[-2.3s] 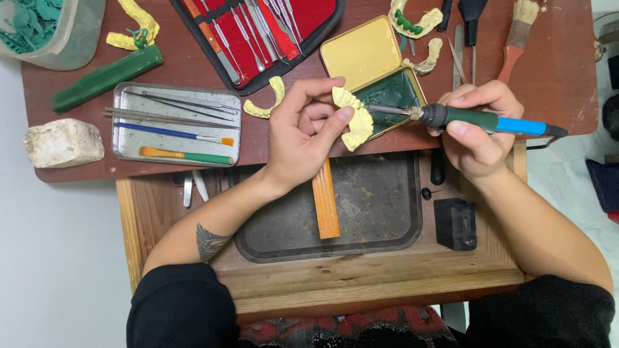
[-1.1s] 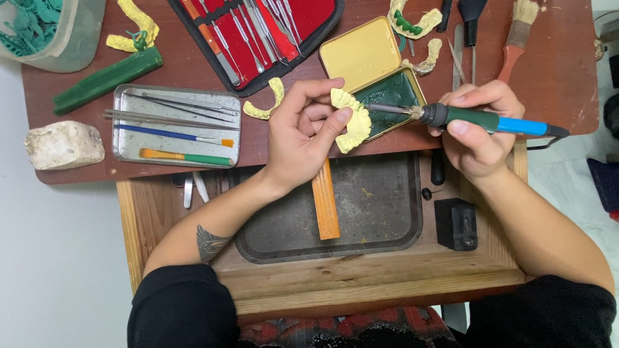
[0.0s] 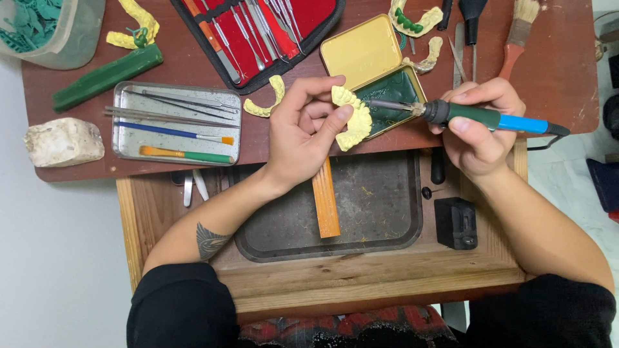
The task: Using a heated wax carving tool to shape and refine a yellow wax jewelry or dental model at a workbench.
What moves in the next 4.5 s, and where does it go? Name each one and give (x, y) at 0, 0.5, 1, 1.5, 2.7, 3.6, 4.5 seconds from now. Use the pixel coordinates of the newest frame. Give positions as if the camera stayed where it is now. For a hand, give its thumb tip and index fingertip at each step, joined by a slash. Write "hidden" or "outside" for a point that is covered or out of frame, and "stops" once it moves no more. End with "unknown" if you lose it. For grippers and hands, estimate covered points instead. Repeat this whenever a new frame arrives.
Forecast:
blue and green soldering iron: (464, 114) (466, 116) (464, 116) (466, 116) (466, 116) (479, 112) (475, 110)
right hand: (455, 121)/(462, 103) (456, 121)/(462, 105) (454, 122)/(460, 106) (455, 121)/(462, 105) (454, 121)/(461, 106) (470, 112)/(477, 102) (459, 104)/(469, 107)

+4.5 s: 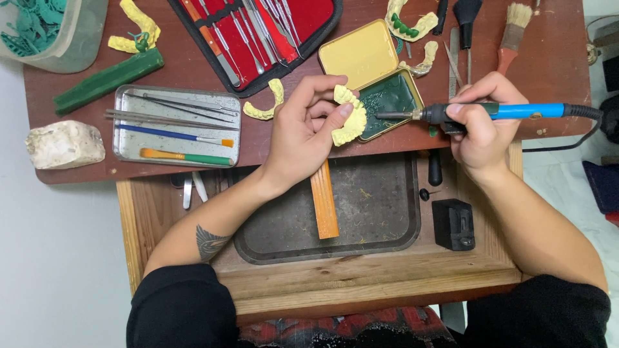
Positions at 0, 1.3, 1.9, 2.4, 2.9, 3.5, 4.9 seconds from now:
right hand: (455, 106)/(464, 109) (456, 104)/(467, 108) (459, 102)/(467, 105) (457, 102)/(465, 107) (459, 104)/(468, 107) (476, 109)/(474, 99) (455, 118)/(457, 104)

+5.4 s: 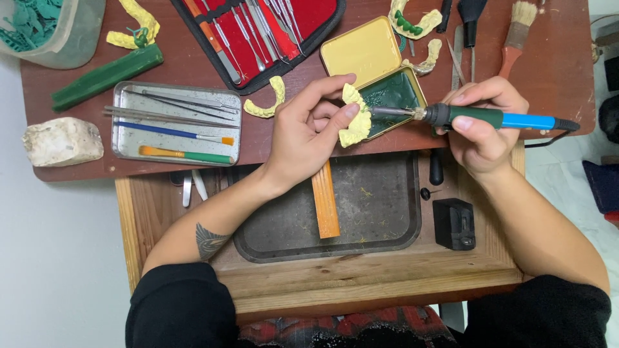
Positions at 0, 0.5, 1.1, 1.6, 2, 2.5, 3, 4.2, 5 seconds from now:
blue and green soldering iron: (466, 116) (467, 116) (467, 116) (466, 116) (467, 116) (474, 116) (480, 115) (477, 112) (476, 109)
left hand: (353, 109)/(350, 79) (354, 109)/(351, 79) (353, 109)/(352, 80) (354, 109)/(353, 82) (354, 109)/(353, 82) (356, 113)/(355, 91) (356, 114)/(357, 96) (354, 110)/(352, 86) (353, 108)/(351, 86)
right hand: (457, 119)/(461, 104) (459, 119)/(462, 104) (458, 117)/(463, 104) (457, 118)/(460, 105) (458, 117)/(461, 104) (466, 119)/(471, 104) (473, 115)/(476, 103) (463, 104)/(469, 105) (464, 100)/(470, 105)

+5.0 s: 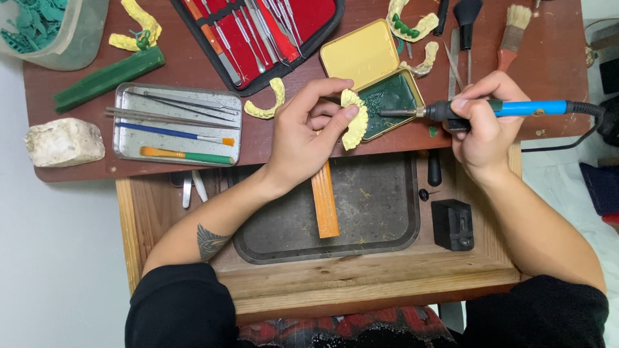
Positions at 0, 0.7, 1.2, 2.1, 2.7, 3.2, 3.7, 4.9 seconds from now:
right hand: (460, 101)/(467, 106) (463, 101)/(469, 106) (463, 117)/(463, 102) (455, 116)/(459, 105) stops

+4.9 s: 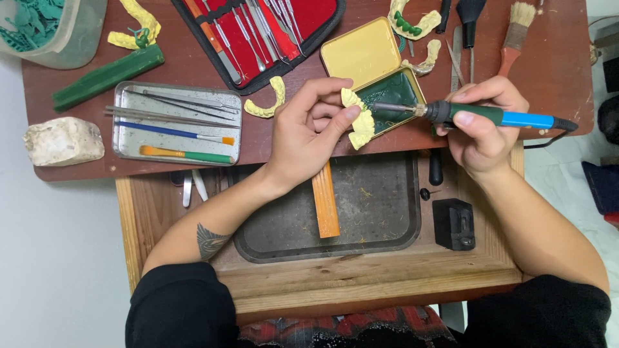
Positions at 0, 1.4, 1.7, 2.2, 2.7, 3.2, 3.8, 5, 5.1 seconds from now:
blue and green soldering iron: (466, 113) (475, 108) (475, 108) (478, 108) (475, 107) (481, 107) (473, 115) stops
right hand: (458, 113)/(462, 103) (464, 98)/(469, 101) (463, 98)/(470, 100) (467, 99)/(474, 101) (464, 97)/(471, 100) (471, 99)/(480, 101) (465, 116)/(467, 103) stops

